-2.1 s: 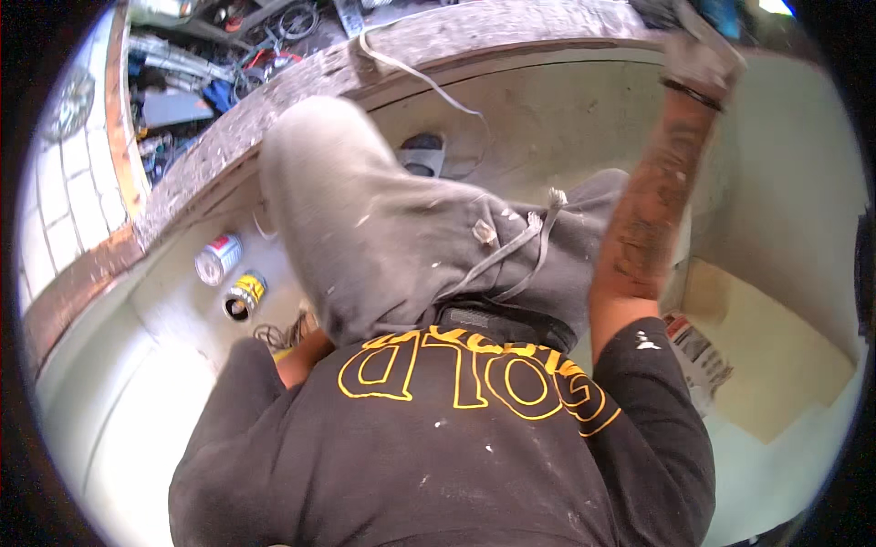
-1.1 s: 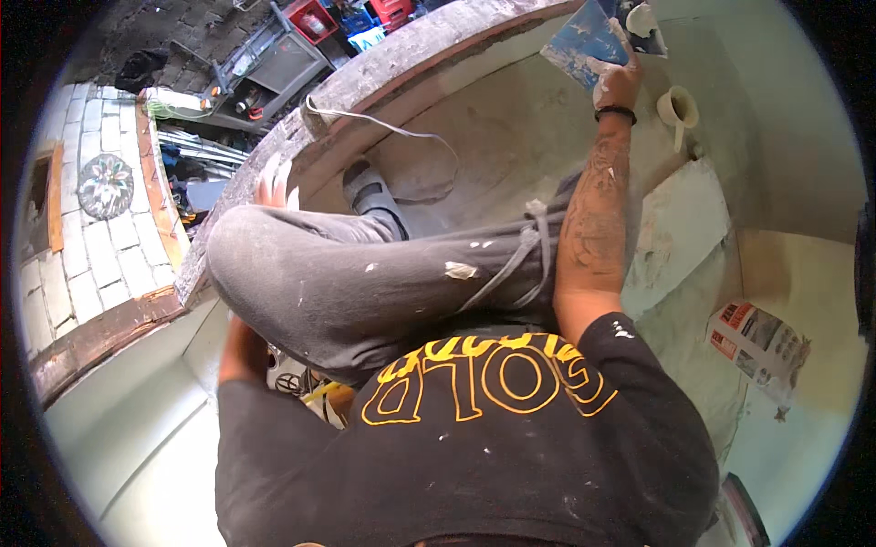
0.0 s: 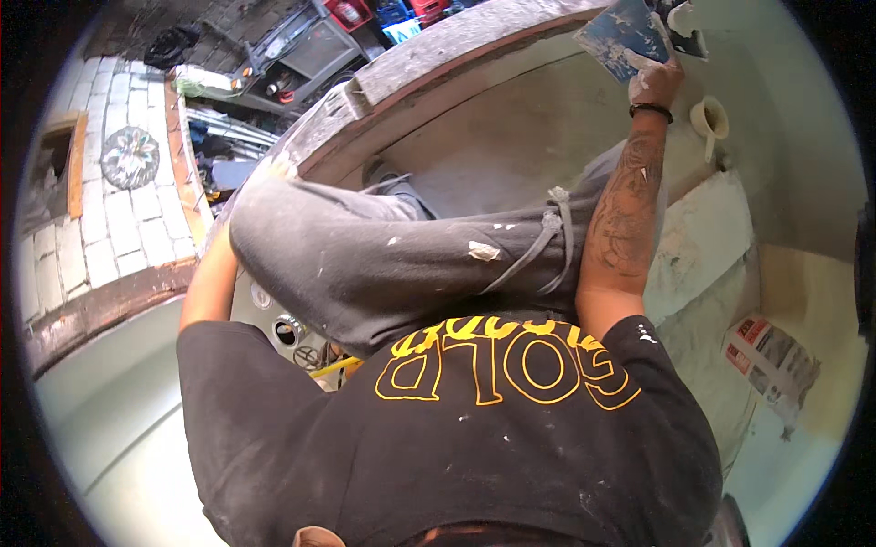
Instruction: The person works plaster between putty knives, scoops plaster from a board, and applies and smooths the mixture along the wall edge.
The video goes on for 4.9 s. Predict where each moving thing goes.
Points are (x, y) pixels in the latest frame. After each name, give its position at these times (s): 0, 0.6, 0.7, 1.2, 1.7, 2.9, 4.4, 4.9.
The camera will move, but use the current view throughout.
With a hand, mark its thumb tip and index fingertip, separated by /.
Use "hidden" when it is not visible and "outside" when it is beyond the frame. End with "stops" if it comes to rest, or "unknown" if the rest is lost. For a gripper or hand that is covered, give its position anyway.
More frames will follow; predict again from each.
blue putty knife: (620, 38) (610, 44) (603, 41) (531, 43) (596, 72) outside (502, 128) (471, 120)
stack of dark putty knives loaded with plaster: (683, 27) (671, 34) (662, 28) outside outside outside hidden hidden
white electrical cord: (318, 116) (362, 128) stops
left hand: (289, 190)/(295, 167) (305, 167)/(314, 144) (272, 131)/(275, 104) outside outside outside unknown
right hand: (633, 54)/(649, 34) (618, 54)/(636, 30) (615, 52)/(630, 29) (580, 61)/outside (638, 85)/(617, 38) (628, 12)/outside (514, 110)/(515, 101) (489, 107)/(493, 104)

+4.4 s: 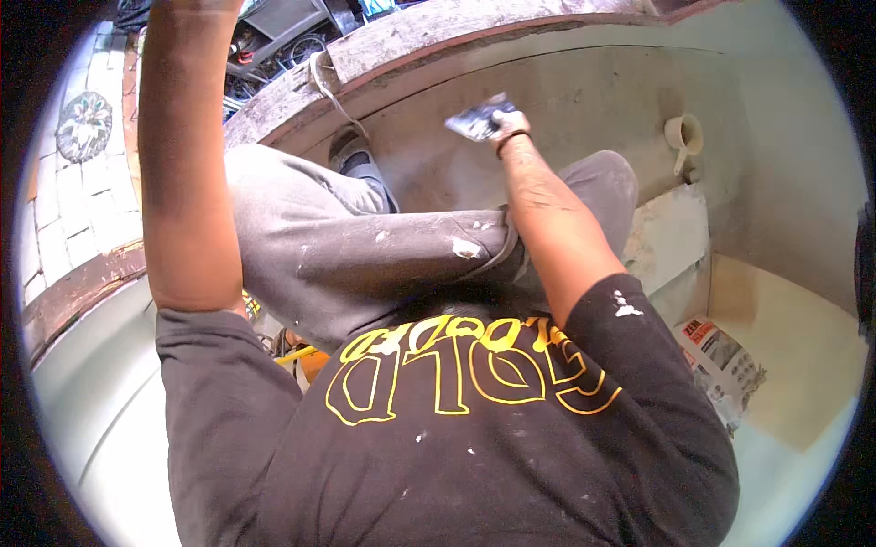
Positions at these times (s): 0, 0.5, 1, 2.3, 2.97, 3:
blue putty knife: (479, 119) (446, 106) (444, 96) (444, 81) (442, 90) (441, 90)
right hand: (495, 103)/(496, 94) (467, 95)/(470, 91) (459, 88)/(465, 89) (438, 82)/(445, 86) (444, 85)/(448, 87) (445, 86)/(448, 87)

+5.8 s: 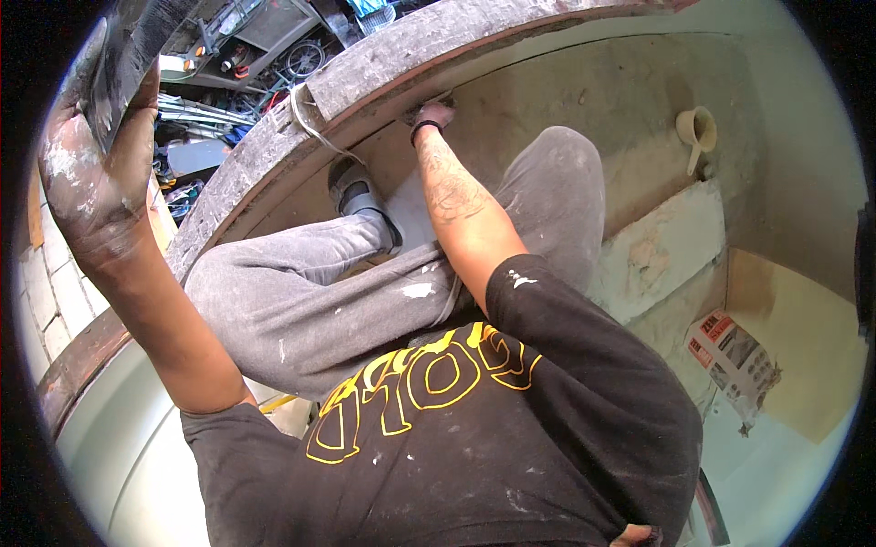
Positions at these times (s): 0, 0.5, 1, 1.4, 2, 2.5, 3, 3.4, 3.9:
blue putty knife: (424, 109) (424, 102) (420, 105) (423, 99) (430, 90) (418, 98) (695, 211) (758, 359) (731, 346)
stack of dark putty knives loaded with plaster: (126, 62) (127, 58) (131, 60) (144, 41) (140, 11) outside outside (699, 157) (718, 234)
right hand: (425, 107)/(429, 106) (423, 101)/(426, 95) (425, 92)/(421, 91) (425, 90)/(429, 84) (418, 88)/(431, 86) (424, 92)/(435, 92) (712, 216)/(718, 197) (758, 366)/(778, 353) (726, 354)/(746, 338)

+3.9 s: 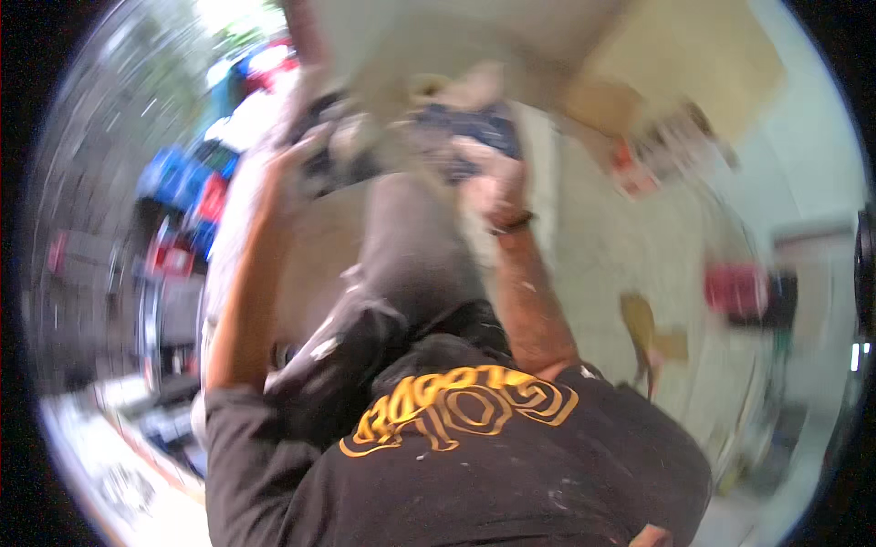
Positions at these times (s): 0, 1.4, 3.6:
blue putty knife: (458, 137) (276, 149) (292, 267)
stack of dark putty knives loaded with plaster: (335, 139) (265, 123) (113, 315)
left hand: (323, 132)/(333, 119) (250, 124)/(252, 119) (86, 285)/(93, 270)
right hand: (461, 144)/(461, 119) (312, 130)/(272, 141) (293, 263)/(295, 262)

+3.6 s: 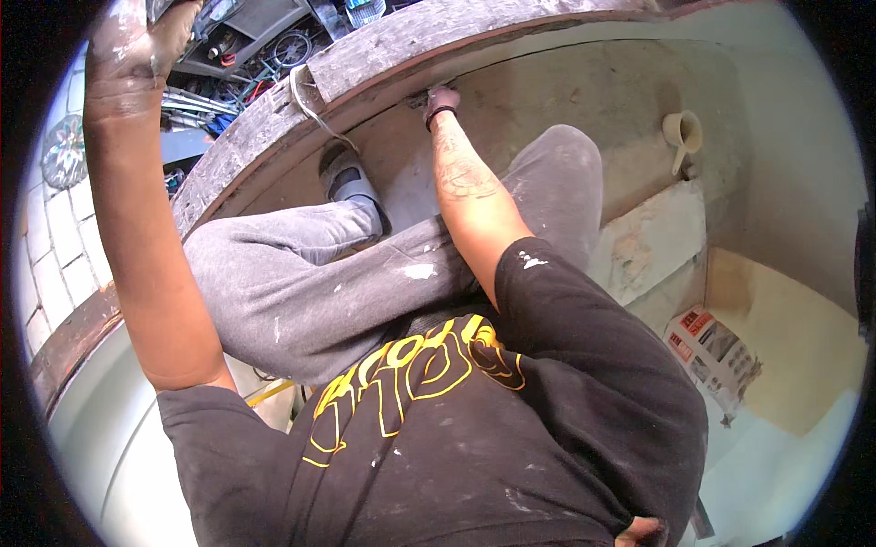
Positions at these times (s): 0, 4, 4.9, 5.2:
blue putty knife: (427, 98) (406, 96) (395, 101) (679, 61)
right hand: (432, 97)/(433, 97) (390, 99)/(397, 91) (420, 89)/(418, 80) (681, 69)/(694, 59)

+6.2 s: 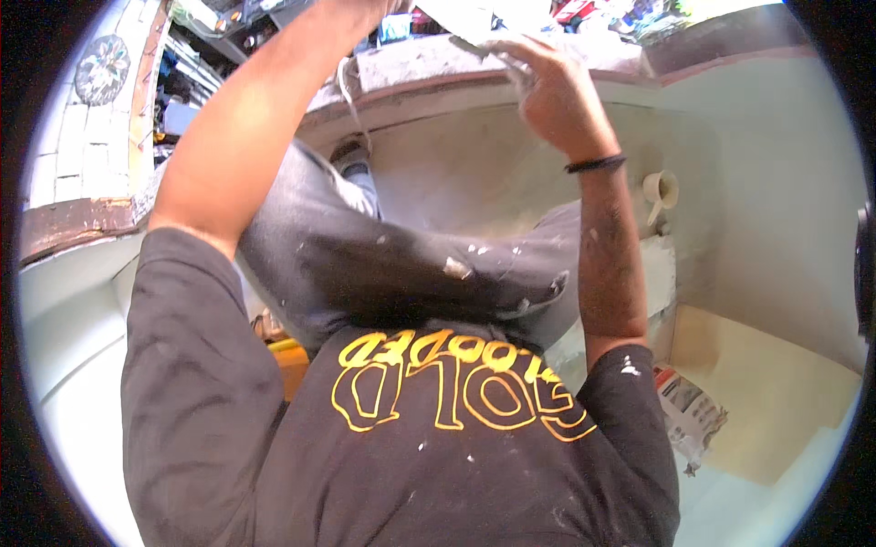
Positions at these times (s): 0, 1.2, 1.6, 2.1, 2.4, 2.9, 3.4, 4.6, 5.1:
blue putty knife: (490, 52) (421, 139) (419, 130) (418, 125) (413, 126) (420, 120) (431, 113) (495, 101) (694, 83)
stack of dark putty knives loaded with plaster: (452, 14) hidden outside outside outside outside outside hidden (552, 7)
right hand: (522, 71)/(497, 45) (435, 129)/(441, 122) (420, 122)/(424, 121) (408, 128)/(414, 126) (410, 127)/(412, 129) (418, 118)/(421, 116) (422, 108)/(433, 107) (506, 99)/(506, 90) (699, 103)/(717, 87)

